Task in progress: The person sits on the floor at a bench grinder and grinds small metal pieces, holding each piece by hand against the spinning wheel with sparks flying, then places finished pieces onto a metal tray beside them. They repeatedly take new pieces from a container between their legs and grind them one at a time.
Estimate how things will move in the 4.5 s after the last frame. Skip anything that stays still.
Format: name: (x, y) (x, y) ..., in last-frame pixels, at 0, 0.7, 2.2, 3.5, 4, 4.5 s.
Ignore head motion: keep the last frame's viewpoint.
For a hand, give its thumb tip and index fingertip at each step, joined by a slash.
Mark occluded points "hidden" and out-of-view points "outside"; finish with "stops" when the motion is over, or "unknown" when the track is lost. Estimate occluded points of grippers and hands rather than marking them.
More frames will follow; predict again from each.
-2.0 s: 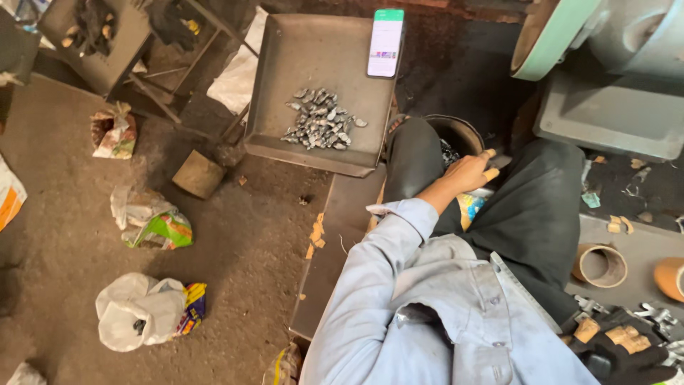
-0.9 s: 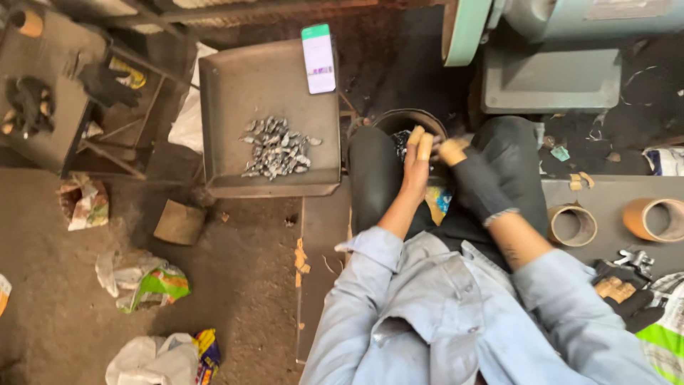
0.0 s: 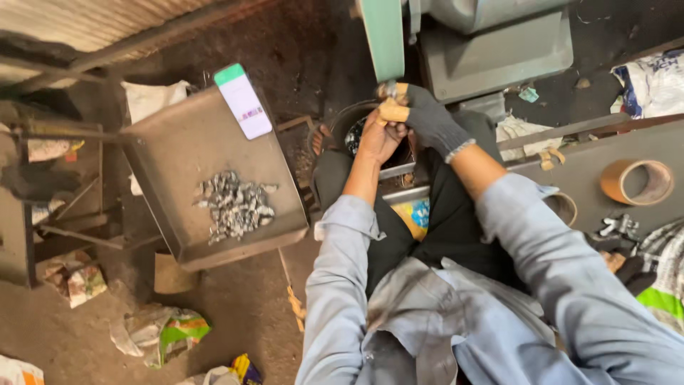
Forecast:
small shiny metal piece: (386, 90) (393, 128) (393, 93) hidden hidden hidden
small shiny metal piece: hidden hidden hidden (378, 135) (387, 86) (397, 124)
left hand: (386, 105)/(400, 105) (393, 136)/(390, 126) (394, 109)/(389, 99) (393, 149)/(372, 129) (387, 91)/(392, 93) (393, 136)/(394, 135)
right hand: (387, 114)/(387, 113) (398, 134)/(399, 116) (386, 99)/(390, 95) (385, 142)/(375, 142) (379, 104)/(380, 104) (401, 142)/(405, 103)

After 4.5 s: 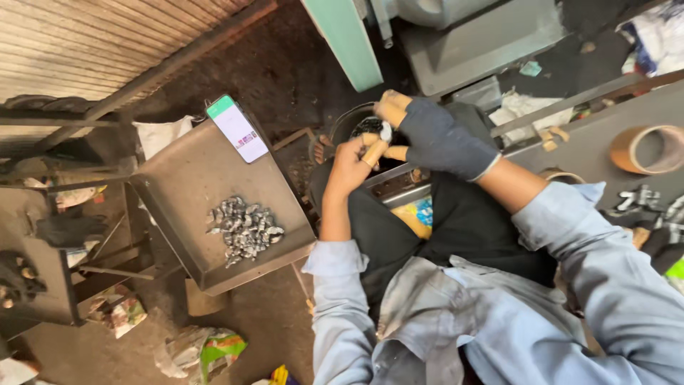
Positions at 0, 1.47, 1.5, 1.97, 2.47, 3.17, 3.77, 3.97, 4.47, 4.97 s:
small shiny metal piece: (386, 132) (376, 96) (376, 96) (368, 101) hidden hidden hidden hidden hidden hidden
small shiny metal piece: hidden hidden hidden hidden hidden (379, 130) (380, 145) (382, 139) (376, 93) (388, 128)
left hand: (385, 142)/(387, 140) (385, 117)/(381, 110) (384, 118)/(379, 109) (362, 108)/(361, 97) (328, 146)/(310, 131) (381, 142)/(359, 126) (384, 153)/(372, 137) (388, 151)/(377, 134) (374, 99)/(385, 97) (386, 131)/(386, 129)
right hand: (390, 150)/(387, 113) (371, 104)/(374, 105) (372, 104)/(375, 103) (374, 108)/(365, 109) (368, 134)/(368, 111) (382, 151)/(377, 140) (392, 154)/(381, 149) (398, 140)/(391, 137) (371, 113)/(371, 110) (386, 141)/(382, 114)

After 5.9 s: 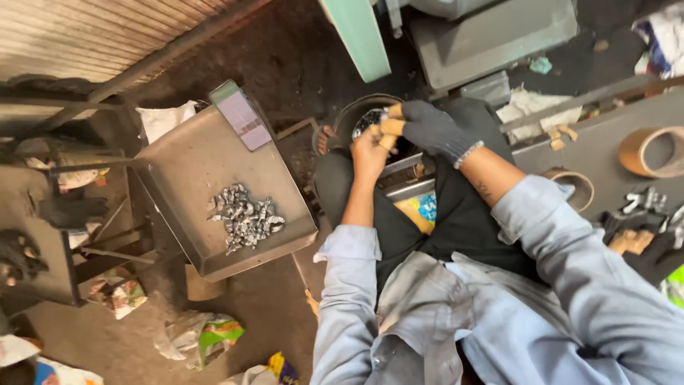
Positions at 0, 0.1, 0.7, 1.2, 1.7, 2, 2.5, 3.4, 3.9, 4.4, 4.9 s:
small shiny metal piece: (383, 118) (387, 113) (386, 88) (376, 86) hidden hidden hidden hidden hidden hidden hidden
handful of small metal pieces: hidden hidden hidden hidden hidden hidden hidden hidden hidden (279, 208) (344, 204)
left hand: (390, 128)/(389, 124) (400, 125)/(400, 121) (396, 102)/(388, 95) (367, 91)/(366, 81) (307, 99)/(285, 95) (272, 142)/(251, 130) (307, 196)/(295, 187) (310, 194)/(294, 183) (315, 196)/(298, 182) (289, 187)/(270, 182) (342, 191)/(336, 174)
right hand: (382, 126)/(379, 130) (384, 122)/(384, 126) (376, 97)/(383, 93) (376, 114)/(371, 105) (372, 142)/(377, 119) (378, 165)/(373, 138) (393, 180)/(388, 151) (398, 190)/(393, 168) (398, 184)/(398, 161) (396, 187)/(394, 161) (387, 164)/(383, 160)

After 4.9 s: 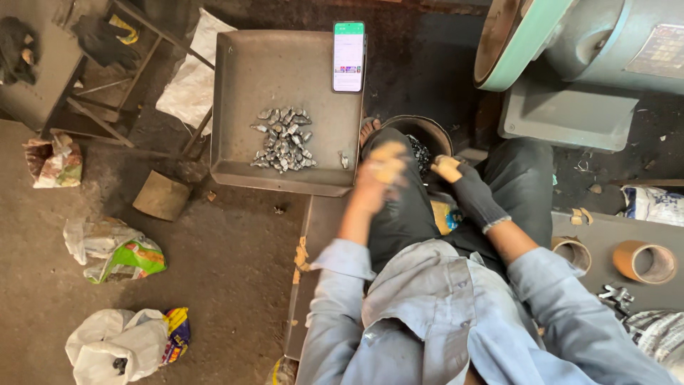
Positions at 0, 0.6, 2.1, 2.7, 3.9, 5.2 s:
handful of small metal pieces: (389, 180) (421, 188) (451, 255) (448, 216) (460, 176) (428, 122)
small shiny metal piece: hidden hidden hidden hidden (488, 145) (451, 101)
left hand: (396, 167)/(396, 152) (437, 182)/(433, 166) (458, 217)/(472, 218) (466, 196)/(477, 188) (473, 155)/(473, 159) (437, 103)/(436, 98)
right hand: (442, 168)/(435, 164) (451, 185)/(435, 181) (437, 206)/(432, 190) (438, 196)/(433, 186) (487, 151)/(478, 135) (440, 124)/(443, 107)

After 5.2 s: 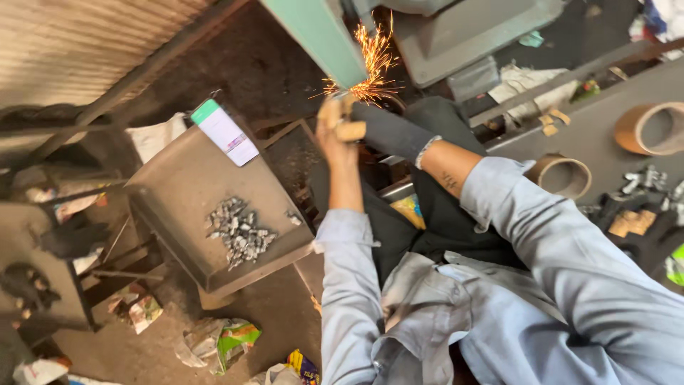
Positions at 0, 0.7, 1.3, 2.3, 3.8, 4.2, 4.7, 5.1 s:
handful of small metal pieces: (340, 124) (366, 114) (355, 129) (392, 169) hidden hidden (364, 115) (358, 136)
small shiny metal piece: (342, 95) (368, 84) (354, 92) hidden hidden hidden hidden hidden
small shiny metal piece: hidden hidden hidden (386, 128) (340, 94) (369, 113) (363, 85) (362, 94)
left hand: (332, 102)/(331, 94) (381, 100)/(379, 101) (349, 97)/(346, 87) (388, 139)/(391, 132) (329, 96)/(330, 86) (389, 118)/(385, 107) (378, 102)/(370, 99) (354, 103)/(355, 93)
right hand: (341, 135)/(336, 110) (361, 94)/(367, 102) (360, 102)/(352, 106) (390, 136)/(381, 135) (343, 133)/(333, 111) (371, 116)/(368, 114) (360, 102)/(366, 96) (364, 103)/(357, 104)

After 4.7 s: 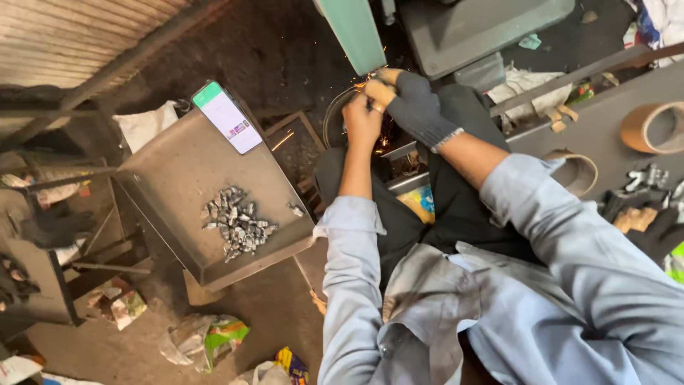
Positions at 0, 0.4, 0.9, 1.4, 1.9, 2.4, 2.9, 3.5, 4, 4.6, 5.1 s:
handful of small metal pieces: (371, 106) (365, 127) (385, 144) (405, 161) (378, 114) (362, 118) (344, 123) (371, 100) (377, 133) (393, 154) (407, 173)
small shiny metal piece: (373, 75) (372, 84) (348, 93) hidden hidden hidden hidden hidden hidden hidden hidden
small shiny metal piece: hidden hidden hidden (391, 130) (376, 78) (356, 85) (335, 91) (377, 71) (372, 87) (344, 99) hidden
left hand: (385, 93)/(377, 91) (363, 93)/(363, 83) (347, 99)/(325, 85) (411, 135)/(418, 136) (368, 90)/(374, 97) (385, 122)/(373, 109) (346, 97)/(349, 92) (389, 92)/(388, 95) (375, 104)/(375, 95) (337, 103)/(322, 95) (406, 143)/(416, 145)
right hand: (371, 90)/(377, 86) (376, 92)/(367, 93) (363, 135)/(348, 124) (397, 129)/(389, 129) (359, 91)/(366, 96) (386, 109)/(380, 108) (352, 127)/(341, 93) (367, 83)/(371, 90) (376, 91)/(369, 91) (359, 130)/(358, 106) (401, 121)/(394, 129)

